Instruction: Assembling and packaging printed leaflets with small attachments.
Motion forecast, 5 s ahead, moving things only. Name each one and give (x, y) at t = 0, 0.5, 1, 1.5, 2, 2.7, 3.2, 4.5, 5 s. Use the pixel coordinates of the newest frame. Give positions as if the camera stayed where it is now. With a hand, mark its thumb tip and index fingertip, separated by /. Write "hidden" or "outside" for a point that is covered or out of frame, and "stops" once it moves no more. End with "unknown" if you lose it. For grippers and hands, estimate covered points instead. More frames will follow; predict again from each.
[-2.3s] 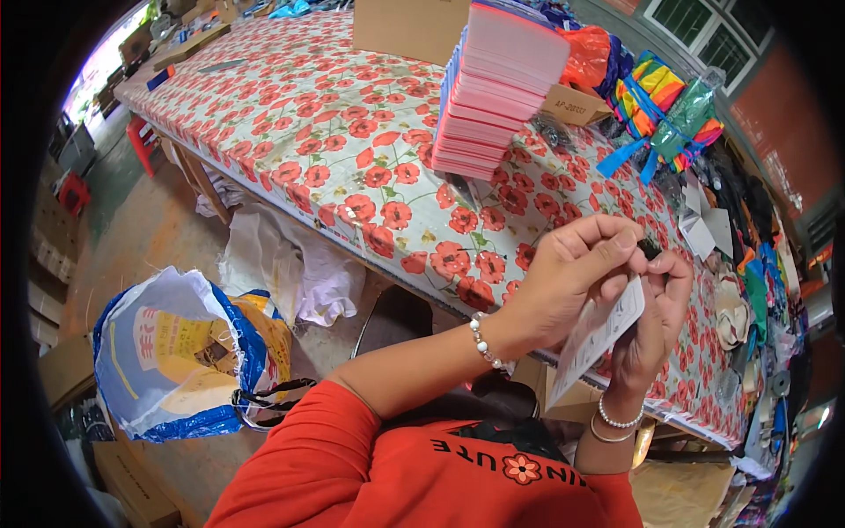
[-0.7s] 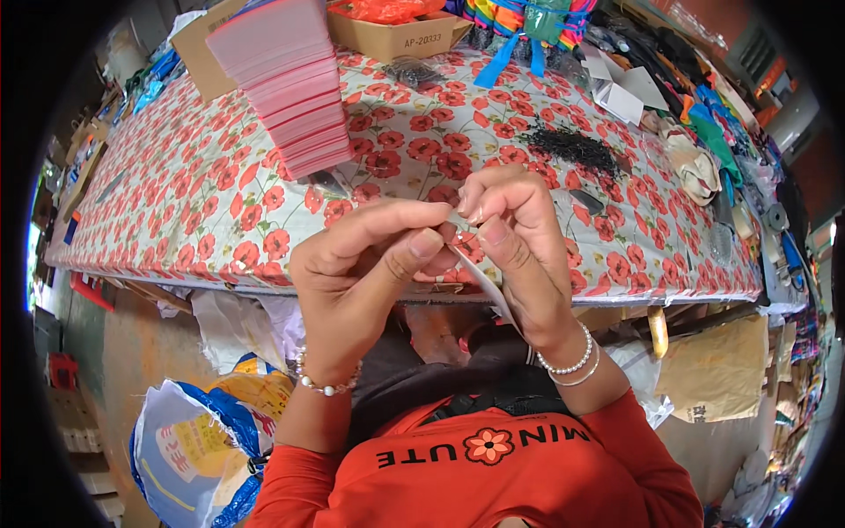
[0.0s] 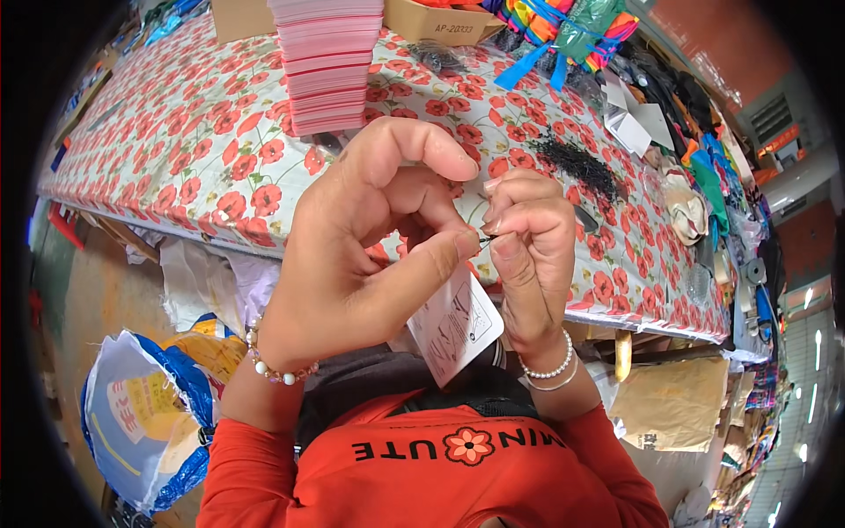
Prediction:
purple and red printed leaflet: (453, 323) (447, 334) (507, 335) (472, 326) (478, 348) (83, 424) (136, 396) hidden hidden
small black string fastener: (485, 239) (475, 245) (464, 246) (460, 233) (465, 240) hidden hidden hidden hidden
small black string fastener: hidden hidden hidden hidden hidden hidden hidden (552, 85) (568, 147)
left hand: (460, 252)/(455, 164) (453, 254)/(449, 179) (459, 253)/(433, 208) (449, 240)/(411, 193) (454, 250)/(414, 204) unknown
right hand: (486, 243)/(484, 228) (477, 249)/(476, 239) (492, 241)/(482, 229) (472, 231)/(460, 219) (463, 240)/(451, 226) (424, 200)/(403, 191) (527, 137)/(526, 117) (558, 76)/(555, 73) (577, 151)/(573, 149)

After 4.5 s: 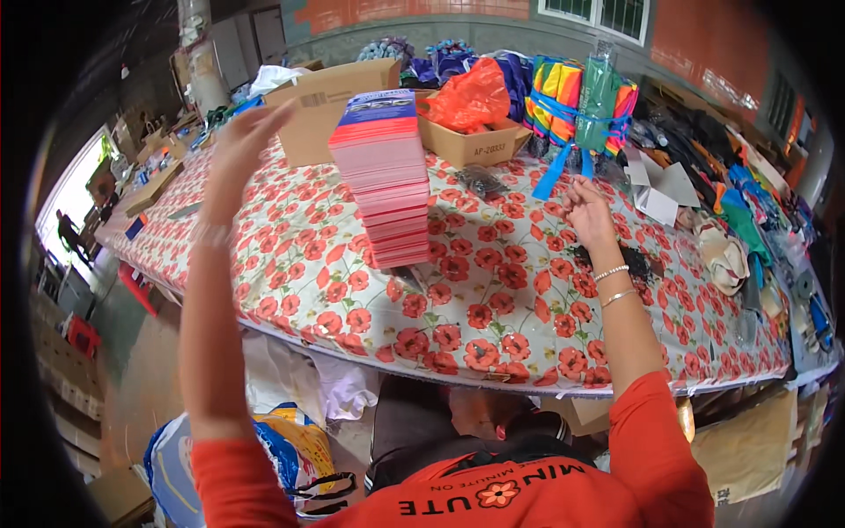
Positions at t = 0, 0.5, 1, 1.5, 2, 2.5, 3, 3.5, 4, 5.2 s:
purple and red printed leaflet: (378, 115) (378, 106) (377, 48) (493, 321) (477, 321) (483, 327) (488, 332) (486, 335) (489, 355) (495, 307)
small black string fastener: (570, 193) (586, 253) (585, 256) (512, 241) (494, 246) (502, 250) (509, 250) (512, 255) (512, 277) (505, 269)
left hand: (276, 115)/(275, 123) (359, 65)/(352, 79) (326, 3)/(322, 9) (468, 286)/(462, 254) (451, 282)/(447, 252) (457, 292)/(455, 259) (473, 304)/(474, 269) (471, 275)/(483, 251) (487, 288)/(504, 247) (475, 269)/(480, 259)
right hand: (573, 182)/(571, 180) (594, 255)/(590, 254) (578, 267)/(576, 264) (521, 254)/(521, 248) (505, 258)/(506, 251) (516, 260)/(515, 252) (511, 261)/(510, 254) (506, 286)/(508, 277) (527, 294)/(527, 289) (521, 276)/(521, 278)

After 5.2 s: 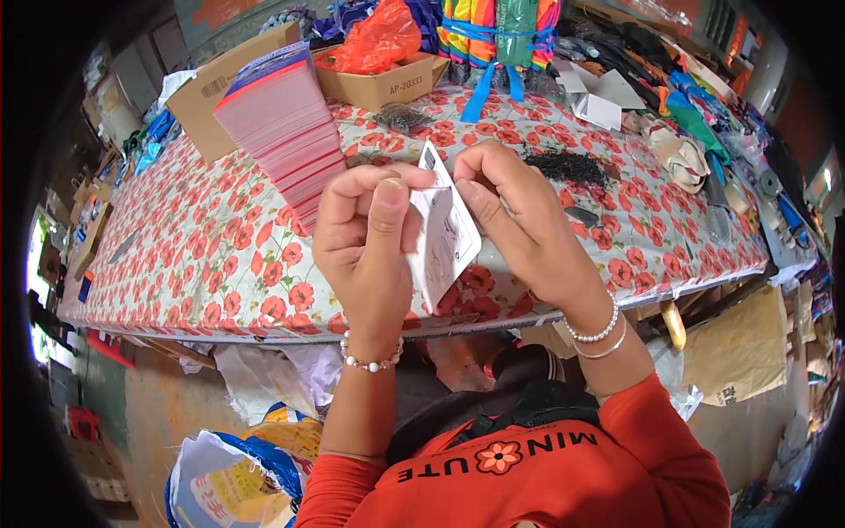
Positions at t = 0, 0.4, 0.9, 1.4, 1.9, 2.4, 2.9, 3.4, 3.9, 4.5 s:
purple and red printed leaflet: (441, 235) (433, 276) (431, 287) (440, 292) (454, 304) (488, 290) (487, 287) (486, 289) (496, 266) (481, 295)
small black string fastener: (442, 186) (445, 189) (463, 195) (462, 208) (464, 216) (470, 218) (477, 213) (465, 206) (483, 214) (478, 231)
left hand: (405, 194)/(408, 180) (426, 203)/(436, 189) (452, 227)/(463, 215) (456, 234)/(454, 199) (455, 232)/(433, 183) (464, 237)/(445, 206) (469, 233)/(447, 205) (459, 229)/(451, 193) (466, 233)/(459, 190) (456, 240)/(455, 150)
right hand: (465, 192)/(466, 195) (460, 203)/(460, 193) (473, 196)/(457, 187) (470, 200)/(442, 190) (478, 214)/(456, 207) (479, 228)/(468, 214) (484, 217)/(472, 202) (479, 214)/(467, 200) (495, 213)/(485, 200) (489, 227)/(483, 215)

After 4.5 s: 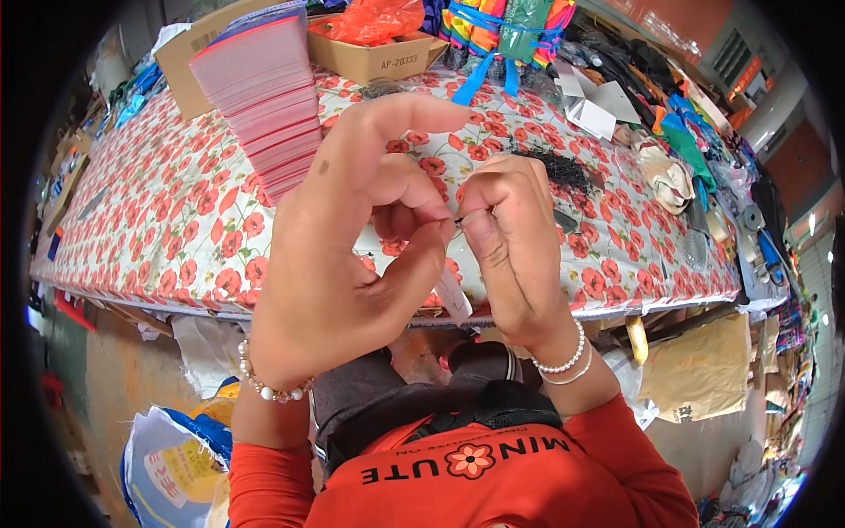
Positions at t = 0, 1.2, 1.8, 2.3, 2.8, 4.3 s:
purple and red printed leaflet: (452, 293) (488, 282) (154, 458) hidden hidden hidden
small black string fastener: (457, 220) (509, 183) hidden hidden hidden hidden
left hand: (431, 228)/(445, 126) (491, 191)/(471, 166) unknown
right hand: (469, 217)/(463, 204) (532, 180)/(509, 171) (490, 187)/(480, 185) (441, 186)/(433, 184) (520, 165)/(519, 149) (512, 121)/(492, 125)

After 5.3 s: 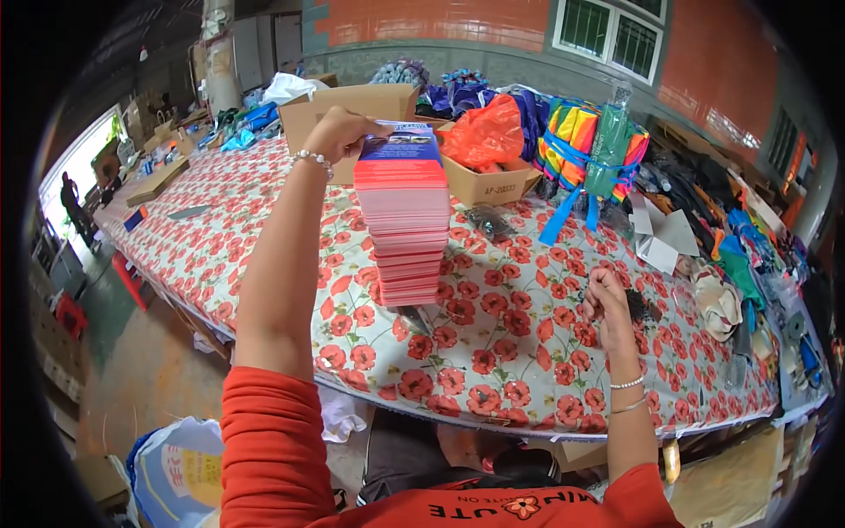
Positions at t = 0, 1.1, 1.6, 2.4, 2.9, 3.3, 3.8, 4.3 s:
purple and red printed leaflet: (399, 150) (524, 380) (534, 380) (555, 367) (544, 382) (523, 384) (508, 433) (492, 433)
small black string fastener: (590, 284) (552, 321) (562, 322) (566, 328) (558, 344) (547, 336) (555, 328) (553, 337)
left hand: (392, 125)/(378, 127) (515, 343)/(506, 328) (533, 347)/(529, 334) (551, 358)/(555, 342) (542, 346)/(550, 331) (515, 314)/(525, 310) (548, 330)/(553, 328) (531, 319)/(537, 315)
right hand: (594, 281)/(593, 280) (559, 324)/(560, 313) (567, 328)/(569, 316) (573, 335)/(571, 327) (563, 353)/(556, 347) (550, 350)/(551, 344) (557, 337)/(564, 323) (563, 358)/(562, 336)

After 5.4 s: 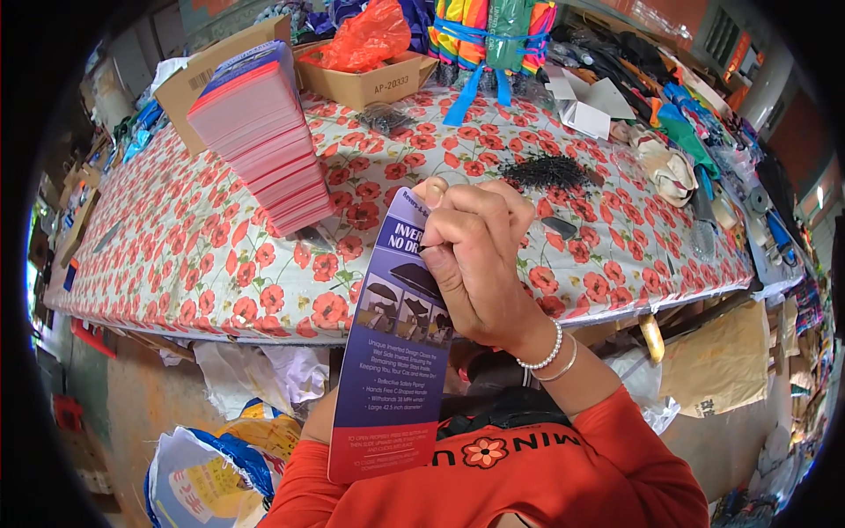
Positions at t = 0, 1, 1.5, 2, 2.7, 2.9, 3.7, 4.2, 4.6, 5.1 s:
purple and red printed leaflet: (396, 343) (430, 186) (454, 262) (464, 267) (493, 261) (482, 245) (234, 447) (257, 463) hidden hidden
small black string fastener: (422, 247) (458, 217) (465, 235) (473, 233) (482, 219) (487, 209) hidden hidden hidden hidden
left hand: (426, 227)/(436, 205) (432, 230)/(437, 194) (442, 247)/(426, 171) (447, 248)/(428, 166) (459, 235)/(471, 173) (471, 220)/(459, 170) (162, 496)/(141, 464) (209, 508)/(205, 498) (187, 465)/(176, 440) (427, 226)/(436, 219)
right hand: (425, 252)/(422, 237) (463, 225)/(461, 210) (467, 241)/(463, 225) (476, 239)/(474, 227) (480, 232)/(469, 209) (503, 217)/(484, 201) (292, 365)/(252, 315) (320, 294)/(305, 291) (506, 160)/(504, 134) (536, 175)/(536, 172)

